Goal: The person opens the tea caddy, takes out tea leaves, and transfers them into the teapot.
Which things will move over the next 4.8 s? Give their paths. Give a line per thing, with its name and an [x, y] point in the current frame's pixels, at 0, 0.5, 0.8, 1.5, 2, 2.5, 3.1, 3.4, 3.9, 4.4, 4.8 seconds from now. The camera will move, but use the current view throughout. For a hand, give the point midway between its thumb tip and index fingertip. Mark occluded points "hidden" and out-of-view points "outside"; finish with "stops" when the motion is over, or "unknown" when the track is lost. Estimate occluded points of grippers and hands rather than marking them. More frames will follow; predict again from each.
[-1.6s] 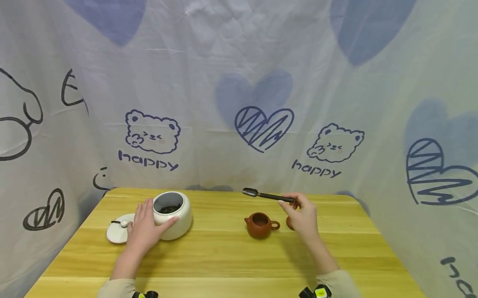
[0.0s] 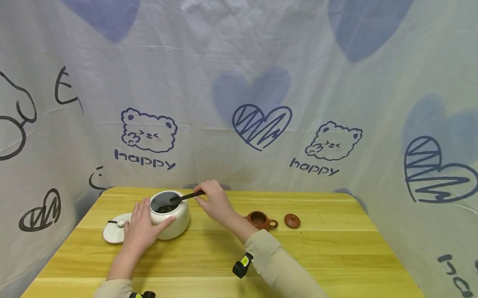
dark long-handled tea scoop: [187, 196] [177, 199] [175, 204] [179, 200] [178, 200] [180, 200] [182, 200] [182, 200] [181, 197] stops
right hand: [195, 193] [181, 192] [179, 194] [179, 201] [179, 199] [182, 196] [185, 197] [188, 194] [187, 191] [181, 187] [183, 187]

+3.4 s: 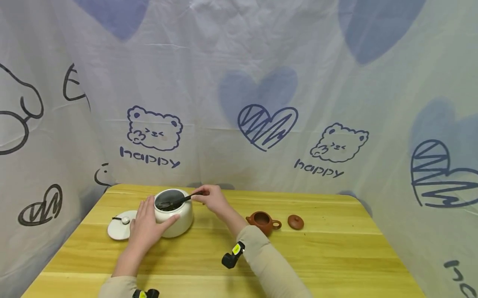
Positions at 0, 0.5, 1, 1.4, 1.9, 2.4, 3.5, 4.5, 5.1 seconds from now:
dark long-handled tea scoop: [187, 199] [186, 196] [182, 195] [183, 195] [182, 197] [183, 198] [186, 197] [191, 193] [197, 194]
right hand: [192, 193] [191, 190] [185, 186] [188, 186] [186, 190] [184, 192] [190, 188] [204, 182] [212, 184]

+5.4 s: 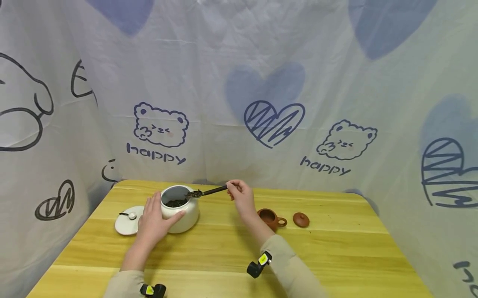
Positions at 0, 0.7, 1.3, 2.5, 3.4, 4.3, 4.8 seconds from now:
dark long-handled tea scoop: [210, 192] [251, 198] [285, 204] [284, 214] [269, 198] [202, 184] [190, 191]
right hand: [226, 182] [268, 190] [299, 198] [290, 208] [280, 192] [213, 176] [195, 183]

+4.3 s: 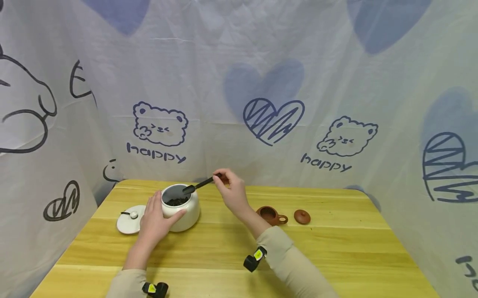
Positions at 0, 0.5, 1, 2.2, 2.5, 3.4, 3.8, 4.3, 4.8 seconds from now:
dark long-handled tea scoop: [202, 183] [191, 189] [187, 191] [189, 195] [192, 193] [196, 188] [197, 188] [200, 186] [218, 190]
right hand: [213, 174] [196, 182] [189, 185] [190, 188] [197, 185] [209, 178] [211, 178] [214, 176] [234, 181]

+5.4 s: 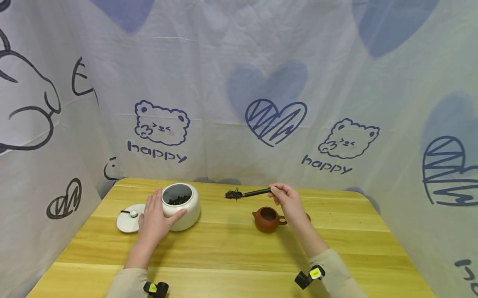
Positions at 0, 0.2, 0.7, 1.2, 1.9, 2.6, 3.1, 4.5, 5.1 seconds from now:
dark long-handled tea scoop: [252, 194] [262, 194] [281, 203] [288, 212] [288, 214] [289, 211] [296, 217] [340, 224] [336, 227]
right hand: [267, 185] [276, 187] [294, 196] [301, 204] [292, 204] [295, 207] [308, 213] [341, 224] [338, 229]

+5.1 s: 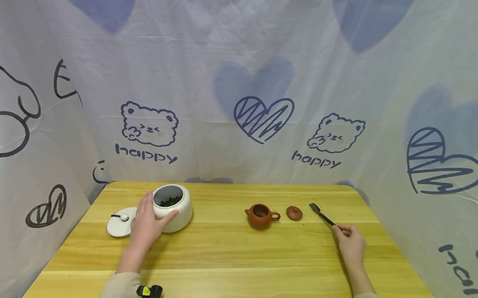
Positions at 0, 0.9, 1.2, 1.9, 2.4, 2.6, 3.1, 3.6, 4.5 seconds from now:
right hand: [329, 223] [329, 229] [329, 228] [334, 218] [336, 209] [334, 207] [317, 207] [303, 213] [298, 200]

